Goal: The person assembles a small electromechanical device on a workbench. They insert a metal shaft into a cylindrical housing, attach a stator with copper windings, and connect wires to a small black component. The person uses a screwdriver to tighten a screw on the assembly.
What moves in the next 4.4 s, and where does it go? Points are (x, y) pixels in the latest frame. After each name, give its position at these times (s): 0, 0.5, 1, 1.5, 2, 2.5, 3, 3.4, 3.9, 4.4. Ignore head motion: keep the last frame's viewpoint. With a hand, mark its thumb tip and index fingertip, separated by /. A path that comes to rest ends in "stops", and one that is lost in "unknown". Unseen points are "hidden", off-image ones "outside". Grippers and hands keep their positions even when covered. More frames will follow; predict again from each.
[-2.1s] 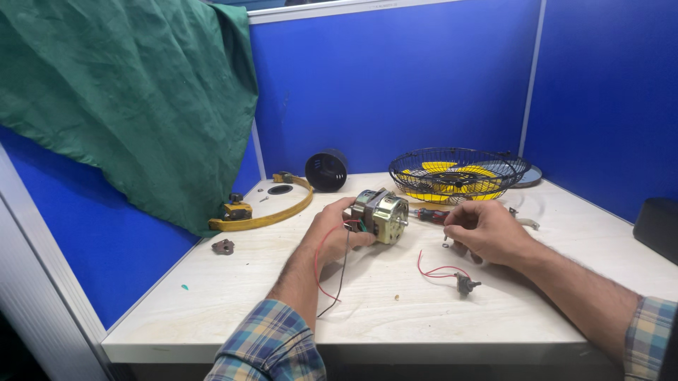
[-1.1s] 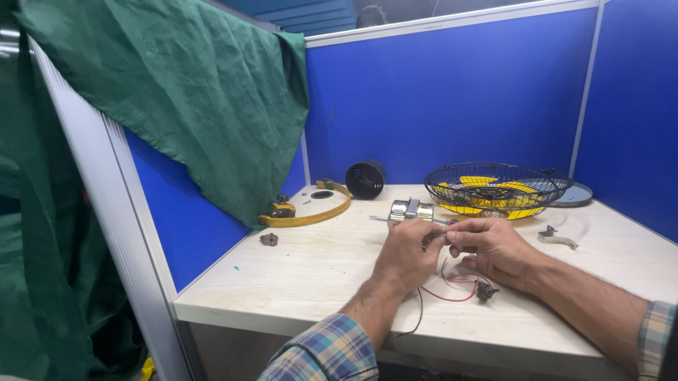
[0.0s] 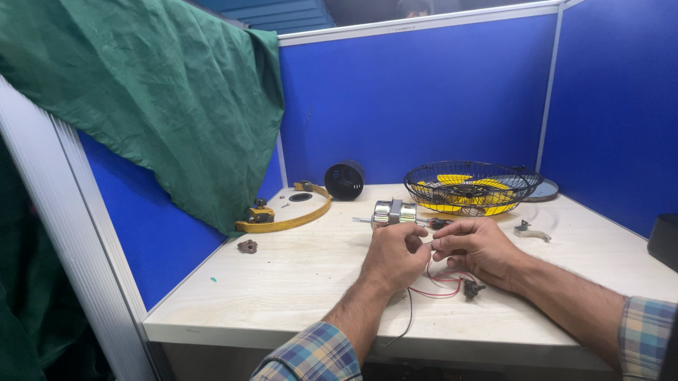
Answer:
left hand: (427, 245)/(426, 233) (426, 250)/(428, 230) (431, 249)/(430, 244) (429, 257)/(427, 241) (426, 255)/(426, 240) (434, 242)/(429, 232) (422, 240)/(422, 239) (422, 231)/(422, 250) (427, 255)/(427, 240) (425, 258)/(427, 240)

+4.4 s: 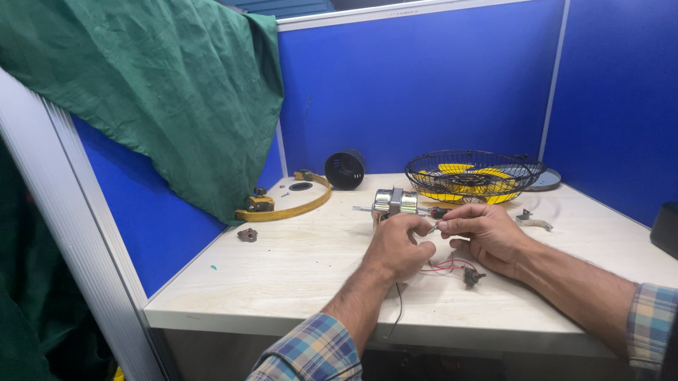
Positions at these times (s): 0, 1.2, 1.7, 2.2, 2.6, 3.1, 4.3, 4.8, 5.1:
left hand: (427, 246)/(429, 229) (429, 249)/(430, 231) (430, 253)/(430, 233) (428, 251)/(428, 232) (436, 229)/(431, 239) (431, 231)/(431, 233) (421, 222)/(410, 217) (422, 223)/(413, 221) (421, 223)/(415, 225)
right hand: (447, 223)/(447, 218) (447, 222)/(447, 217) (449, 221)/(450, 215) (449, 222)/(449, 217) (446, 221)/(449, 217) (434, 226)/(438, 241) stops

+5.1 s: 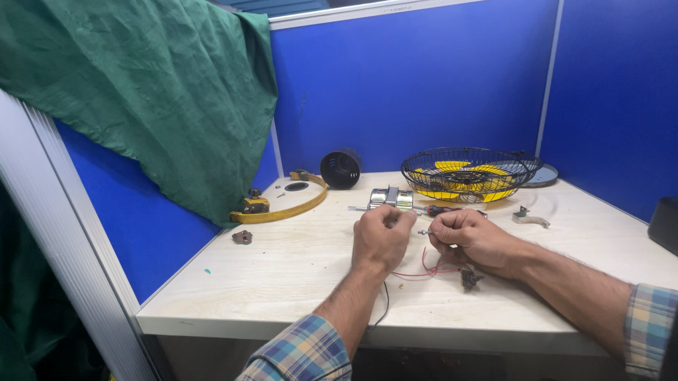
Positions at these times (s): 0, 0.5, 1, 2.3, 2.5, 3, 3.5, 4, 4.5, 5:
small silver bolt with nut: (426, 233) (425, 232) (425, 233) (423, 232) (423, 232) (423, 232) (420, 230) (415, 210) (403, 204) (406, 204)
left hand: (417, 222)/(411, 224) (419, 218)/(413, 237) (417, 227)/(418, 239) (414, 217)/(414, 230) (416, 215)/(415, 233) (419, 219)/(419, 234) (411, 216)/(411, 235) (374, 203)/(376, 196) (373, 204)/(375, 201) (380, 204)/(382, 202)
right hand: (431, 226)/(436, 244) (431, 226)/(435, 244) (431, 226)/(433, 244) (430, 227)/(434, 244) (430, 228)/(433, 244) (430, 227)/(432, 243) (426, 236)/(429, 241) (420, 212)/(419, 208) (409, 205)/(411, 200) (412, 207)/(414, 204)

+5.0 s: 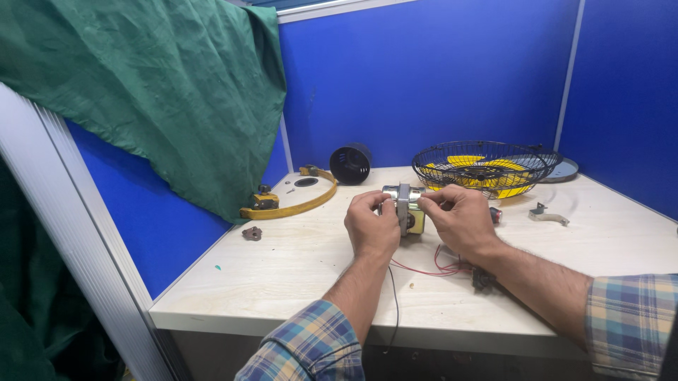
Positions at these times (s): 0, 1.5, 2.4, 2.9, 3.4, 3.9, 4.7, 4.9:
right hand: (420, 202)/(423, 199) (418, 221)/(413, 203) stops

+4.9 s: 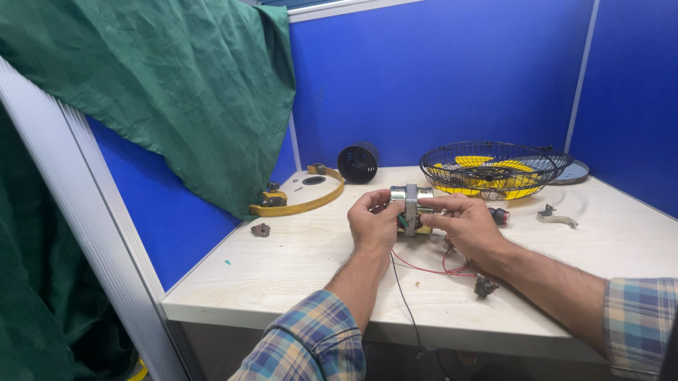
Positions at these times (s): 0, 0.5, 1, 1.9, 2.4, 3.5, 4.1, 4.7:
small silver bolt with nut: (427, 210) (426, 206) (427, 208) (423, 207) (423, 207) (425, 198) (422, 192) (415, 199)
red and black screwdriver: (498, 216) (498, 216) (498, 216) (464, 211) (488, 182) (496, 193) (494, 188) (491, 195)
left hand: (402, 202)/(393, 192) (407, 206)/(403, 200) (407, 206)/(404, 199) (408, 208)/(404, 201) (412, 209)/(402, 200) (412, 207)/(406, 201) (410, 198)/(400, 190) (403, 207)/(396, 198)
right hand: (424, 221)/(418, 204) (424, 217)/(420, 195) (422, 222)/(418, 202) (485, 223)/(481, 204) (541, 155)/(536, 161) (539, 174)/(543, 179) (541, 170)/(543, 175) (538, 178)/(539, 178)

